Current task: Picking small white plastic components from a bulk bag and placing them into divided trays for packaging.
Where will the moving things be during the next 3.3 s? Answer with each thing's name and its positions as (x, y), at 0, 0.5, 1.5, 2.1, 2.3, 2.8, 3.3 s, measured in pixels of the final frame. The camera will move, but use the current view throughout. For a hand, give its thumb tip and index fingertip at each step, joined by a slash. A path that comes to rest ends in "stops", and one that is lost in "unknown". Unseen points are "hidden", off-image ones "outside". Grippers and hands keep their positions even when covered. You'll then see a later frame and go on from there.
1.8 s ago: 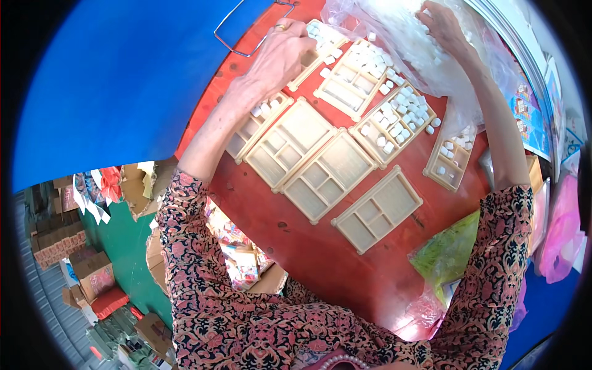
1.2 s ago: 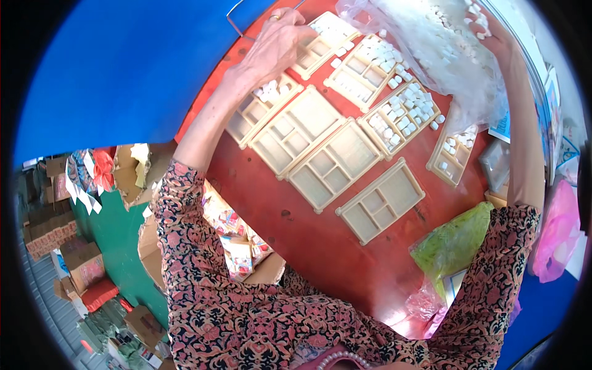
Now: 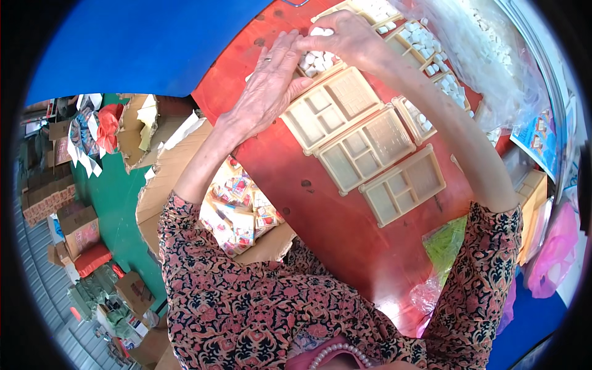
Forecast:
handful of small white plastic pieces: (321, 35) (321, 38) (368, 44) (340, 78) (348, 96) stops
left hand: (312, 82)/(300, 38) (318, 83)/(299, 37) (330, 94)/(334, 44) (319, 75)/(331, 44) (322, 92)/(336, 63) (314, 96)/(330, 82) (315, 94)/(315, 87)
right hand: (299, 44)/(315, 36) (311, 35)/(318, 25) (339, 17)/(339, 32) (326, 80)/(327, 68) (339, 85)/(337, 77) (372, 80)/(370, 79) (389, 93)/(373, 79)

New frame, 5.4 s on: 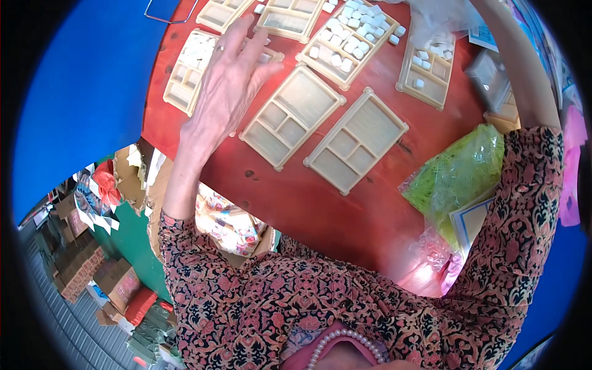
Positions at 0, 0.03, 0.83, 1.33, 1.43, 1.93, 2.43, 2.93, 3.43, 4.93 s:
large clear plastic bag of white pieces: (439, 13) (439, 13) outside (422, 31) (449, 40) (408, 28) (389, 12) (417, 33) stops
left hand: (278, 68)/(268, 31) (277, 59)/(271, 33) (275, 29)/(280, 22) (308, 73)/(313, 66) (313, 85)/(319, 77) (289, 90)/(297, 82) (297, 90)/(306, 83) (297, 95)/(304, 88) (285, 104)/(283, 86) (293, 96)/(291, 87)

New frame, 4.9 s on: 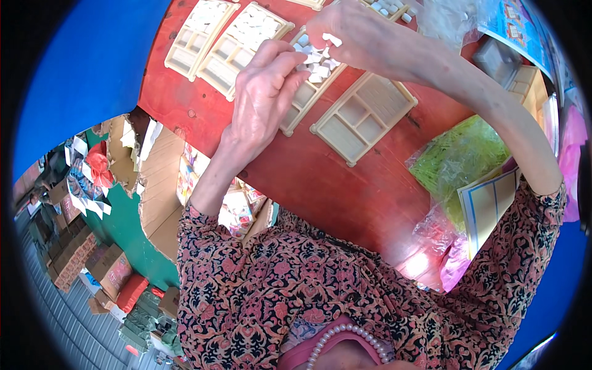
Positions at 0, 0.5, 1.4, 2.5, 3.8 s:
handful of small white plastic pieces: (322, 54) (338, 35) (395, 61) (381, 88) (381, 88)
left hand: (305, 70)/(303, 60) (315, 74)/(313, 62) (320, 83)/(321, 49) (348, 125)/(358, 76) (369, 161)/(394, 98)
right hand: (317, 52)/(310, 40) (337, 50)/(332, 38) (388, 79)/(389, 70) (400, 69)/(391, 61) (456, 35)/(458, 22)

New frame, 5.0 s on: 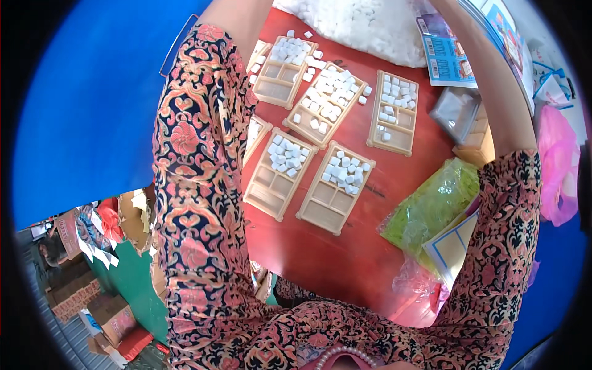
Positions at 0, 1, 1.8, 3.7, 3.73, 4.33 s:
large clear plastic bag of white pieces: (361, 23) (412, 46) (427, 98) stops
small bunch of white plastic pieces: hidden hidden hidden (362, 99) (361, 99) (349, 119)
left hand: outside (378, 25)/(377, 1) (314, 63)/(313, 57) (340, 111)/(339, 111) (341, 111)/(341, 109) (298, 168)/(296, 167)
right hand: outside (344, 79)/(343, 59) (351, 60)/(350, 56) (360, 125)/(354, 116) (361, 124)/(355, 116) (357, 123)/(364, 118)

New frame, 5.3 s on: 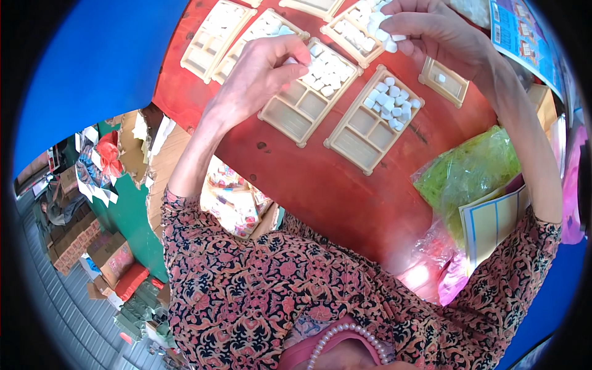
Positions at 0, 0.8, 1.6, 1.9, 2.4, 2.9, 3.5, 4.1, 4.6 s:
large clear plastic bag of white pieces: (472, 11) (472, 11) hidden outside outside outside outside outside hidden
small bunch of white plastic pieces: (384, 28) (328, 21) hidden hidden hidden hidden hidden hidden hidden
left hand: (304, 67)/(302, 67) outside unknown
right hand: (387, 20)/(385, 20) outside unknown

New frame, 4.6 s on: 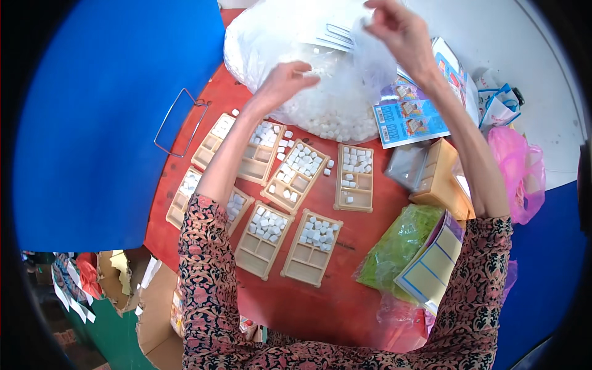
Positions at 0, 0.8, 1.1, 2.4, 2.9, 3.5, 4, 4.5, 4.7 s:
large clear plastic bag of white pieces: (313, 74) (310, 85) (309, 85) (311, 93) (321, 113) (329, 97) (328, 97) (320, 89) (319, 85)
left hand: (321, 83)/(315, 73) (319, 80)/(323, 70) (318, 77)/(324, 68) (326, 54)/(325, 51) (320, 60)/(317, 58) (306, 85)/(306, 76) (304, 86)/(308, 78) (287, 62)/(291, 54) (285, 68)/(292, 60)
right hand: (384, 18)/(381, 5) (344, 78)/(333, 53) (347, 81)/(337, 64) (330, 80)/(330, 78) (320, 103)/(326, 99) (292, 144)/(297, 134) (281, 155)/(283, 141) (291, 153)/(286, 149) (292, 153)/(288, 149)

